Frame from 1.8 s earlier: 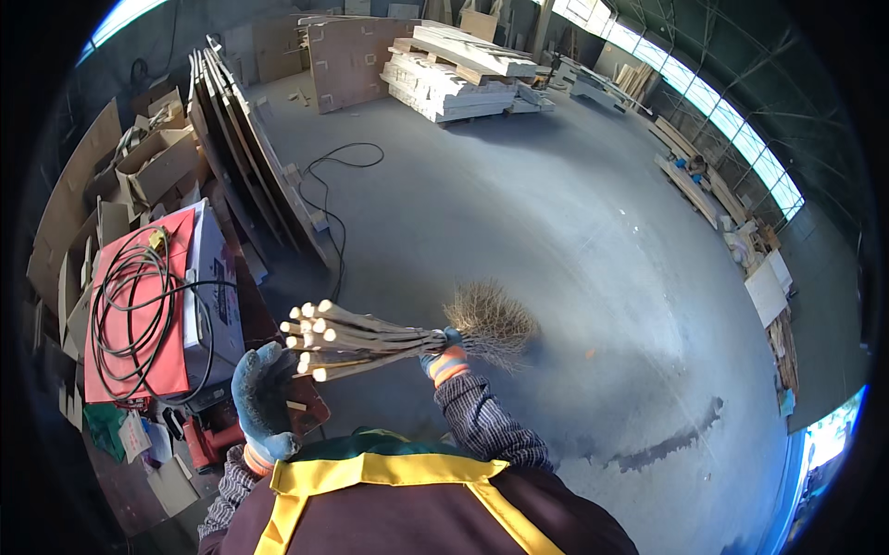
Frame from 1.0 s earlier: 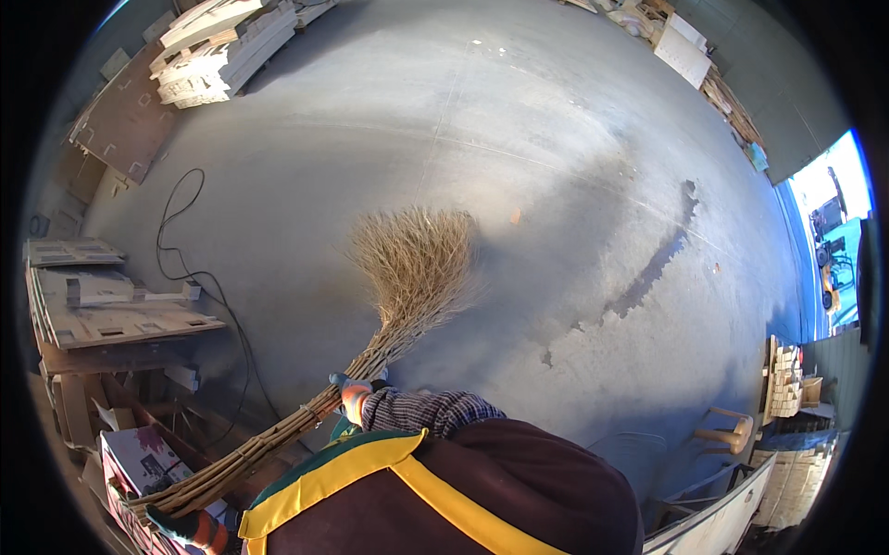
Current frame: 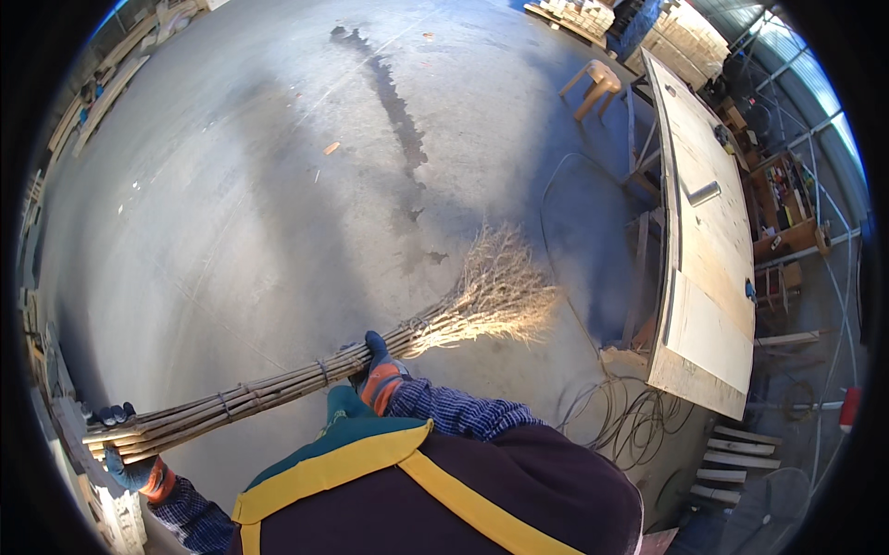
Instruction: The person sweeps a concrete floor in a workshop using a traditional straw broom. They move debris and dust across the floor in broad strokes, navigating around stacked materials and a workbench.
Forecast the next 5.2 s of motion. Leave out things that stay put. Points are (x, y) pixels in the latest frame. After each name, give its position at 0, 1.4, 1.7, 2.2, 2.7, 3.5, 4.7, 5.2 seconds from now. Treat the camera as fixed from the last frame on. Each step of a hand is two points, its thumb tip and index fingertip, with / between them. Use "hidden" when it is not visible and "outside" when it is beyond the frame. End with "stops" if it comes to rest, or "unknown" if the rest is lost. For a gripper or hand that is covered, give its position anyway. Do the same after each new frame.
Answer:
straw broom with bamboo handle: (381, 350) (354, 267) (474, 262) (434, 180) (377, 158) (437, 150) (438, 107) (535, 117)
left hand: (112, 450)/(93, 404) (105, 269)/(113, 236) (296, 185)/(302, 161) (227, 152)/(223, 137) (148, 215)/(147, 192) (221, 108)/(219, 100) (234, 88)/(235, 79) (478, 45)/(465, 44)
right hand: (370, 333)/(355, 343) (369, 259)/(361, 262) (500, 276)/(487, 276) (407, 202)/(395, 207) (355, 180)/(348, 190) (409, 166)/(401, 175) (408, 116)/(400, 126) (512, 147)/(505, 150)

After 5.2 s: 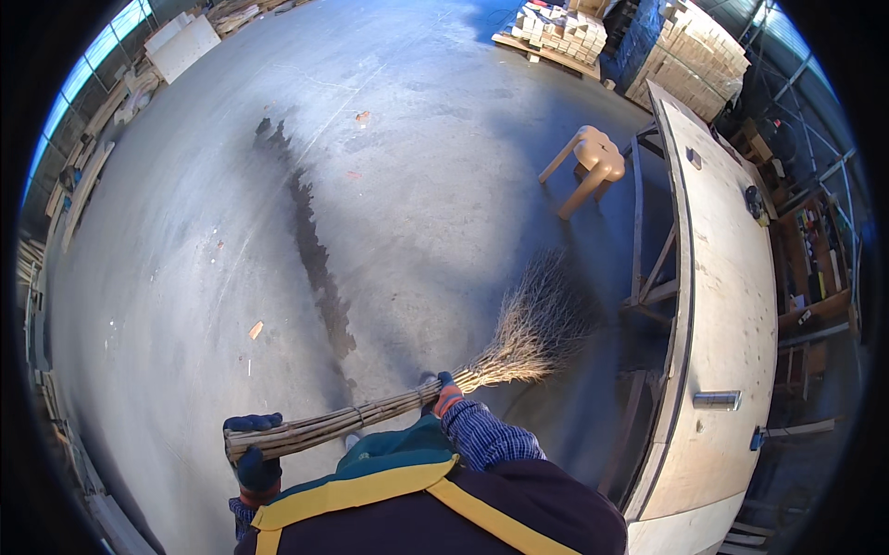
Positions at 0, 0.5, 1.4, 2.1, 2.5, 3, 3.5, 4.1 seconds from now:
straw broom with bamboo handle: (439, 390) (374, 329) (418, 195) (433, 136) (412, 109) (527, 68) (512, 63) (526, 41)
left hand: (255, 451)/(247, 425) (232, 545)/(208, 517) (315, 308)/(280, 302) (319, 100)/(309, 108) (305, 148)/(299, 153) (459, 13)/(449, 22) (450, 1)/(443, 11) outside/(443, 8)
right hand: (437, 370)/(428, 374) (350, 335)/(346, 351) (388, 230)/(382, 238) (416, 179)/(414, 183) (387, 132)/(385, 139) (505, 93)/(503, 95) (491, 96)/(488, 97) (511, 55)/(510, 56)

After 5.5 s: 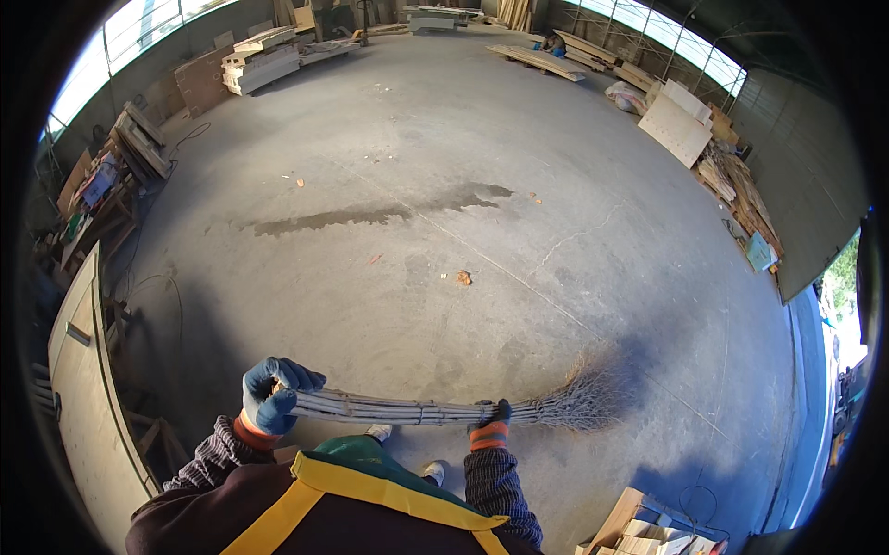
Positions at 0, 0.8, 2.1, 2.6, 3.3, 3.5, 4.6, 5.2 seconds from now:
straw broom with bamboo handle: (481, 413) (329, 440) (482, 441) (471, 449) (231, 419) (219, 413) (423, 355) (304, 330)
left hand: (292, 393)/(294, 392) outside (288, 499)/(286, 494) (294, 473)/(300, 473) outside outside (249, 353)/(260, 361) (169, 389)/(178, 391)
right hand: (504, 400)/(494, 403) (357, 412)/(353, 422) (460, 444)/(462, 451) (505, 428)/(499, 434) (248, 423)/(253, 426) (228, 427)/(234, 431) (423, 379)/(425, 385) (349, 333)/(348, 337)

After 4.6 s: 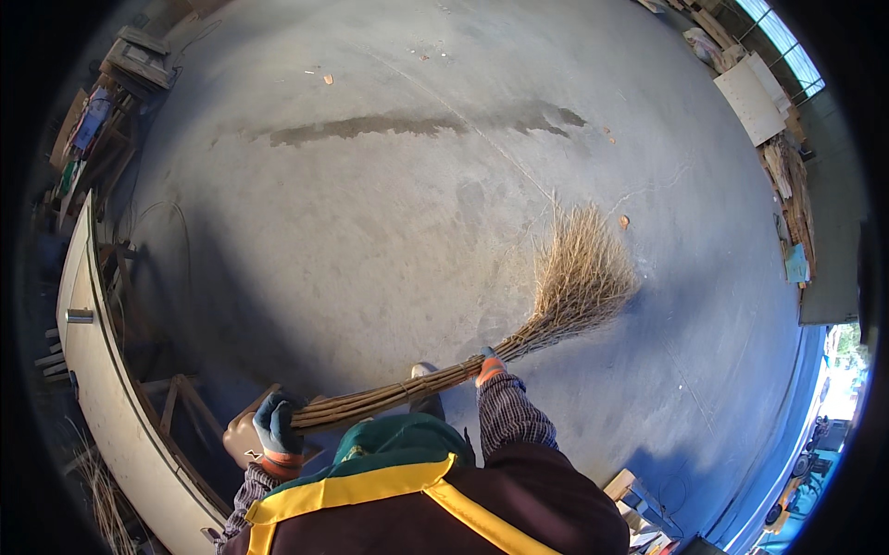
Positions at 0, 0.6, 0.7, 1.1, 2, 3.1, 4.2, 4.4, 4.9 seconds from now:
straw broom with bamboo handle: (489, 358) (347, 345) (285, 338) (189, 347) (271, 243) (348, 216) (195, 201) (230, 175) (330, 132)
left hand: (282, 406)/(297, 409) (189, 427)/(200, 425) (174, 458)/(183, 454) (194, 514)/(198, 506) (159, 357)/(168, 352) (170, 249)/(177, 251) (128, 380)/(135, 376) (117, 328)/(127, 328) (156, 145)/(160, 154)
right hand: (473, 354)/(473, 357) (396, 311)/(395, 317) (329, 309)/(328, 314) (220, 317)/(224, 321) (309, 236)/(311, 243) (421, 223)/(414, 231) (195, 227)/(212, 227) (229, 204)/(244, 207) (329, 168)/(337, 182)

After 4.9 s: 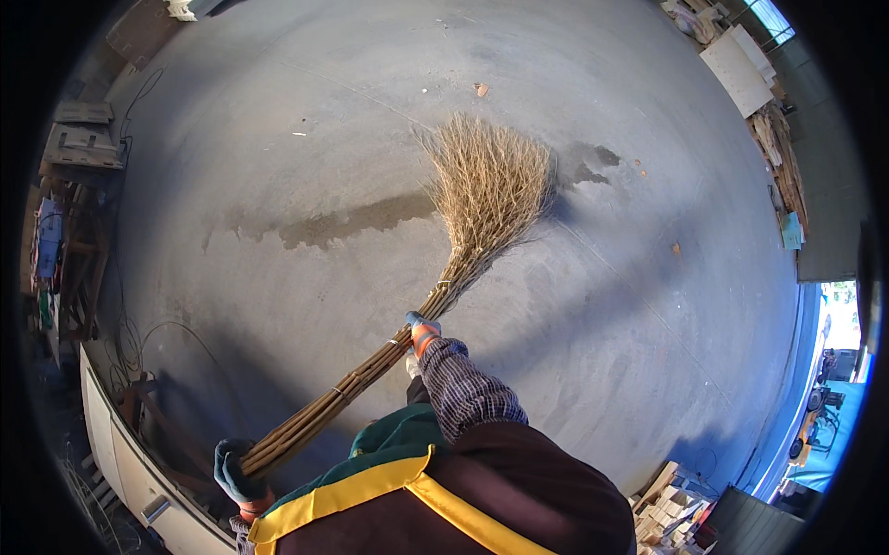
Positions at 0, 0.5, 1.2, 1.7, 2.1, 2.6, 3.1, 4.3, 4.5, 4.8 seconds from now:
straw broom with bamboo handle: (431, 311) (479, 323) (226, 314) (207, 278) (313, 219) (414, 233) (341, 214) (239, 184) (286, 157) (349, 141)
left hand: (235, 455)/(246, 455) (277, 406)/(286, 404) (186, 509)/(193, 502) (199, 498)/(202, 492) (155, 390)/(166, 390) (204, 248)/(217, 253) (168, 279)/(174, 278) (146, 361)/(155, 363) (142, 296)/(150, 300) (176, 187)/(176, 187)
right hand: (408, 314)/(416, 321) (488, 305)/(484, 315) (246, 312)/(251, 314) (217, 309)/(233, 308) (306, 249)/(317, 256) (420, 244)/(414, 259) (397, 213)/(391, 220) (236, 224)/(252, 223) (279, 187)/(289, 194) (348, 170)/(357, 185)

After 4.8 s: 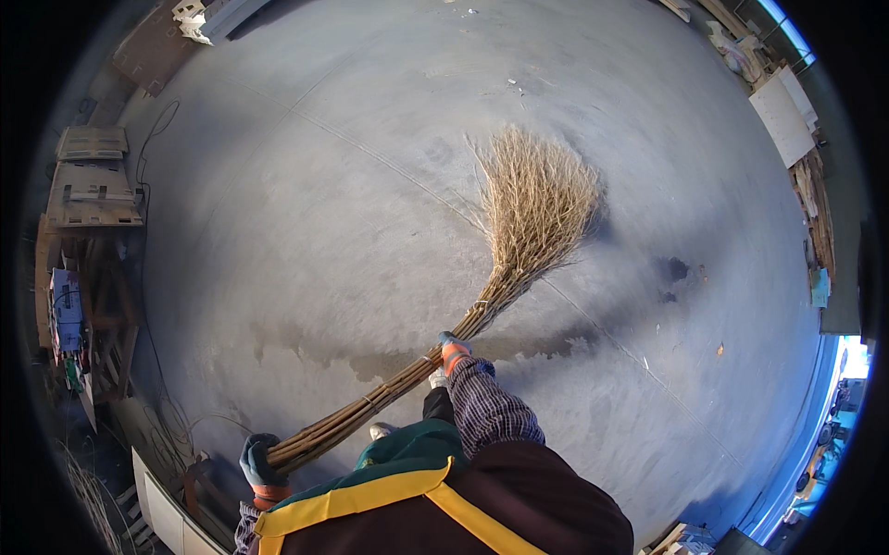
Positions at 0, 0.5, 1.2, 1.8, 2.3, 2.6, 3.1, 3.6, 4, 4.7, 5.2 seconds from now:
straw broom with bamboo handle: (458, 336) (513, 367) (322, 285) (265, 255) (308, 251) (347, 264) (331, 269) (247, 213) (205, 190) (303, 166) (365, 181)
left hand: (273, 450)/(271, 445) (330, 391)/(335, 392) (191, 436)/(198, 433) (217, 476)/(226, 473) (142, 345)/(154, 350) (167, 270)/(175, 274) (167, 246)/(176, 247) (129, 293)/(136, 293) (124, 333)/(131, 335) (143, 219)/(151, 227) (214, 151)/(221, 155)
right hand: (441, 332)/(449, 342) (522, 350)/(516, 363) (343, 278)/(342, 285) (268, 293)/(274, 293) (308, 264)/(318, 276) (357, 271)/(370, 280) (389, 276)/(382, 277) (285, 217)/(282, 225) (212, 212)/(218, 218) (303, 187)/(309, 200) (408, 205)/(405, 212)

